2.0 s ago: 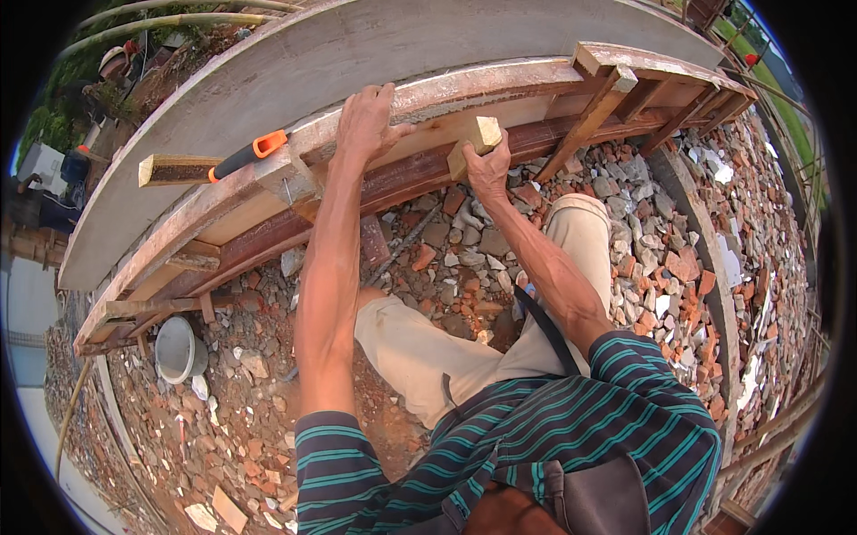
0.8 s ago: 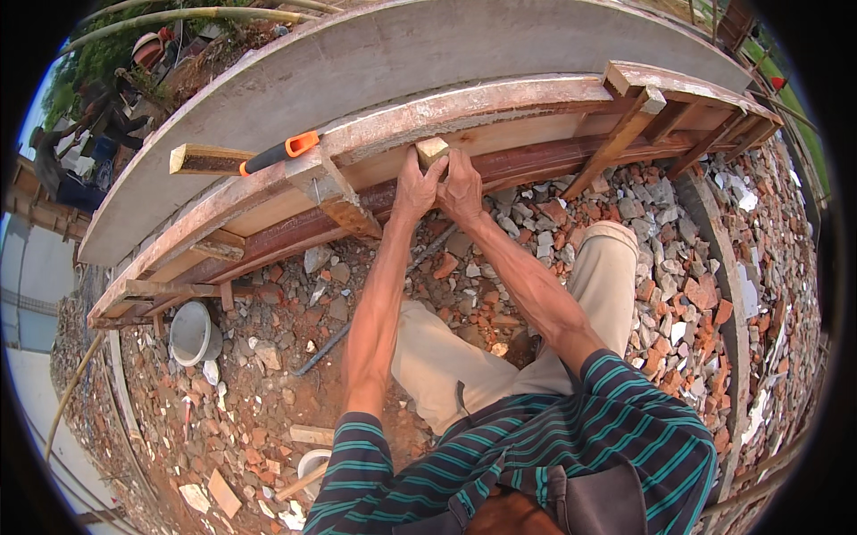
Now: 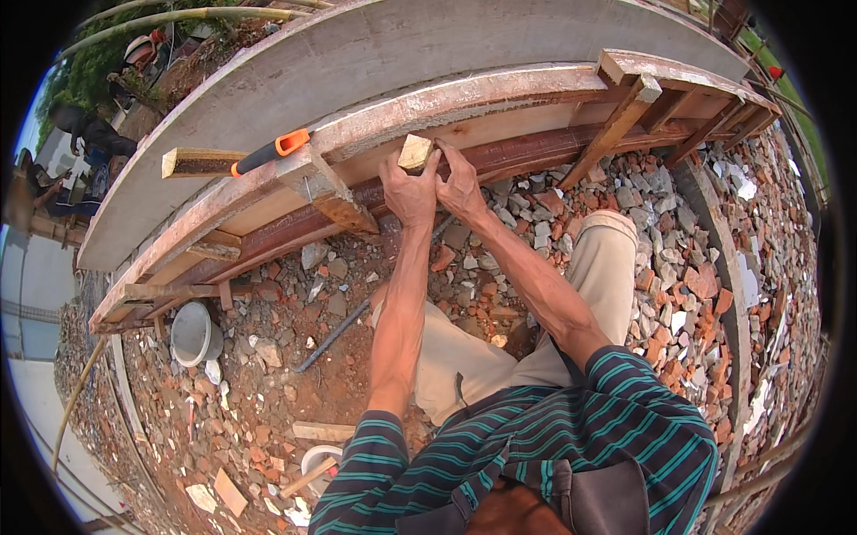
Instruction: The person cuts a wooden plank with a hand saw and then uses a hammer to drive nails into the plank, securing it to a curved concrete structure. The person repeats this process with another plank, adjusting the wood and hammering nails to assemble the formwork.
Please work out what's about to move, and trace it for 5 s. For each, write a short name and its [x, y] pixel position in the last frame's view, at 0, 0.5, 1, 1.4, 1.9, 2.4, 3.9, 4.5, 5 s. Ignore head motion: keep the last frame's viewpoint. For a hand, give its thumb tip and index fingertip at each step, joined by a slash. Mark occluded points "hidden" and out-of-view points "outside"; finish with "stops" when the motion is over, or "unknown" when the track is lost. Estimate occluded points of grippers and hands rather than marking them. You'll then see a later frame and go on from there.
wooden-handled hatchet hammer: [309, 477] [309, 477] [309, 477] [309, 477] [309, 477] [295, 481] [445, 263] [483, 296] [486, 281]
left hand: [440, 154]/[404, 151] [436, 158]/[413, 161] [438, 157]/[419, 163] [427, 159]/[410, 160] [340, 404]/[322, 409] [296, 461]/[302, 466] [403, 84]/[396, 95] [411, 84]/[396, 94] [417, 85]/[398, 97]
right hand: [429, 172]/[435, 144] [445, 163]/[443, 146] [474, 97]/[453, 113] [460, 104]/[445, 123] [484, 183]/[478, 178] [474, 264]/[467, 256] [503, 243]/[518, 210] [516, 210]/[526, 178] [519, 253]/[520, 220]

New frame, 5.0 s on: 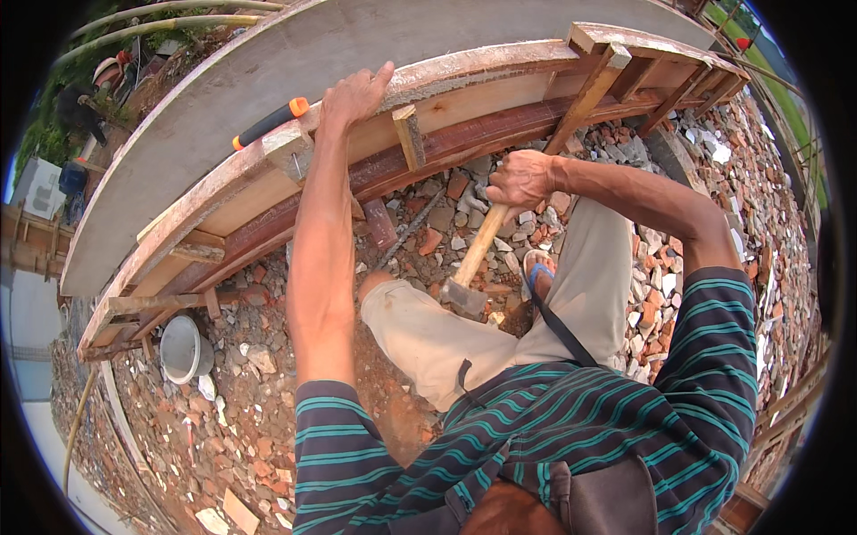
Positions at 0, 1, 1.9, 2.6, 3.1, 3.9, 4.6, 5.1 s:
wooden-handled hatchet hammer: [481, 246] [448, 312] [415, 280] [442, 146] [444, 149] [453, 252] [437, 126] [438, 125]
left hand: [391, 66]/[371, 83] [382, 68]/[361, 85] [385, 64]/[371, 79] [379, 53]/[367, 70] [369, 48]/[364, 71] [395, 52]/[376, 65] [386, 50]/[375, 66] [384, 50]/[377, 69]
right hand: [506, 221]/[503, 189] [480, 254]/[484, 218] [461, 275]/[474, 243] [478, 200]/[496, 174] [480, 180]/[506, 165] [498, 232]/[503, 198] [498, 169]/[509, 138] [493, 152]/[516, 127]

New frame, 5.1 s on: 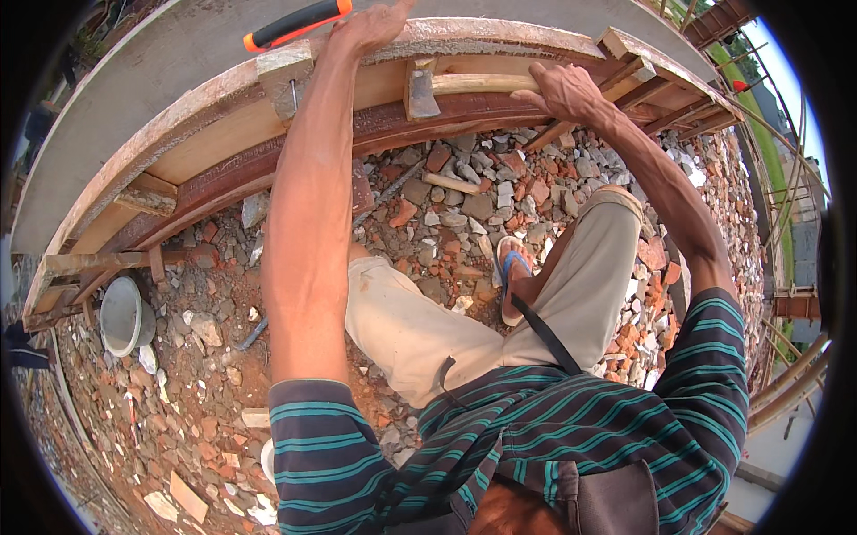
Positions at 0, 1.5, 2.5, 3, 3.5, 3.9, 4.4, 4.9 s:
wooden-handled hatchet hammer: [471, 84] [489, 292] [497, 175] [443, 236] [467, 110] [508, 128] outside outside
left hand: outside/[396, 17] outside/[380, 19] outside/[388, 9] outside/[385, 12] [423, 6]/[393, 16] [402, 5]/[385, 21] [424, 107]/[422, 101] [159, 349]/[167, 351]
right hand: [509, 129]/[535, 110] [521, 253]/[523, 212] [527, 158]/[541, 122] [489, 223]/[506, 187] [501, 138]/[532, 125] [540, 171]/[539, 204] outside/[466, 0] [457, 14]/[488, 26]

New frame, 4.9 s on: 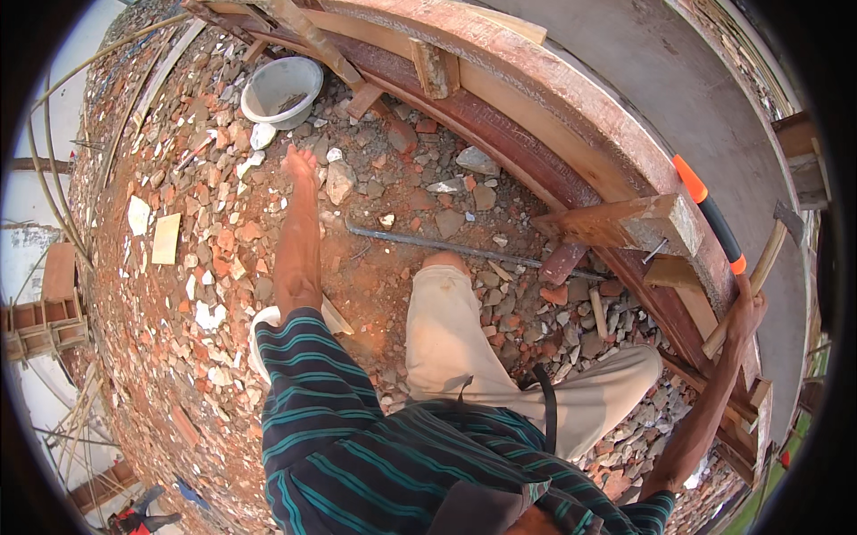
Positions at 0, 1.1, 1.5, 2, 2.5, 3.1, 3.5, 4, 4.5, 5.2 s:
wooden-handled hatchet hammer: [759, 273] [771, 278] [756, 249] [750, 248] [749, 257] [742, 254] [757, 273] [691, 403] [673, 418] [729, 392]
grey-white plastic bucket of nails: [283, 92] [300, 144] [343, 282] [371, 327] stops
steel nail: hidden hidden hidden hidden hidden hidden [382, 269] [774, 399] [768, 347] [769, 333]
left hand: [289, 144]/[293, 150] [288, 174]/[293, 174] [349, 318]/[355, 314] [372, 330]/[371, 328] [367, 289]/[369, 284] [365, 295]/[363, 284] [388, 270]/[381, 258] [742, 300]/[737, 287] [738, 265]/[729, 256] [735, 255]/[725, 249]
right hand: [741, 268]/[740, 295] [757, 301]/[754, 313] [741, 249]/[742, 269] [739, 238]/[741, 245] [737, 248]/[740, 254] [732, 255]/[729, 271] [739, 269]/[739, 273] [658, 403]/[665, 402] [642, 435]/[660, 418] [692, 421]/[729, 398]

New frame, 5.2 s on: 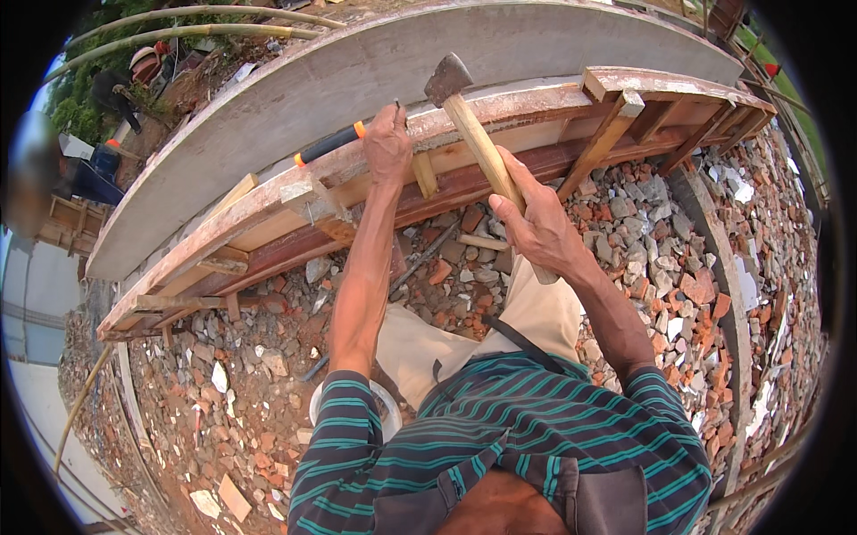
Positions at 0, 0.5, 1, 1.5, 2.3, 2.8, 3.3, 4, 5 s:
wooden-handled hatchet hammer: [482, 150] [433, 99] [450, 55] [447, 31] [441, 114] [433, 106] [460, 51] outside [430, 130]
steel nail: [398, 108] [388, 114] [388, 116] [383, 131] stops
left hand: [404, 111]/[398, 120] [406, 111]/[400, 120] [406, 121]/[401, 117] [376, 156]/[374, 130] [399, 265]/[403, 254] [367, 340]/[369, 332] [355, 347]/[355, 339] [360, 365]/[360, 357] [362, 413]/[359, 409]
right hand: [498, 202]/[498, 148] [466, 124]/[453, 79] [477, 97]/[463, 43] [474, 62]/[458, 6] [479, 104]/[461, 61] [479, 102]/[453, 57] [516, 64]/[495, 21] outside [498, 118]/[479, 72]

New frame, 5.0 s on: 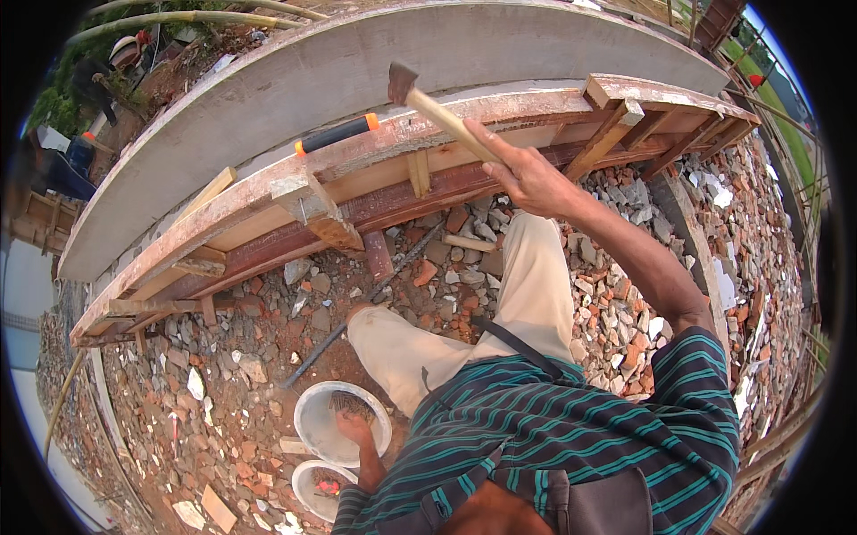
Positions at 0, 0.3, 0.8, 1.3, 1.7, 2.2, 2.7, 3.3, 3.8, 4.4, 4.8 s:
wooden-handled hatchet hammer: [449, 124] [665, 41] [541, 60] [493, 203] [503, 278] [498, 282] [494, 286] [492, 285] [497, 287] [490, 283] [460, 262]
steel nail: hidden hidden hidden hidden hidden hidden hidden [403, 263] [402, 205] [418, 202] [416, 207]
left hand: [347, 418]/[344, 414] [355, 418]/[348, 413] [366, 420]/[360, 418] [361, 422]/[359, 422] [367, 418]/[364, 416] [355, 415]/[351, 413] [351, 418]/[344, 415] [396, 268]/[401, 260] [408, 195]/[409, 194] [422, 198]/[417, 193] [420, 199]/[416, 192]
right hand: [520, 118]/[507, 69] [640, 5]/outside [543, 109]/[539, 67] [515, 248]/[507, 225] [510, 308]/[504, 298] [507, 307]/[504, 304] [499, 316]/[497, 300] [498, 320]/[496, 300] [500, 325]/[500, 303] [498, 326]/[503, 300] [473, 286]/[486, 271]

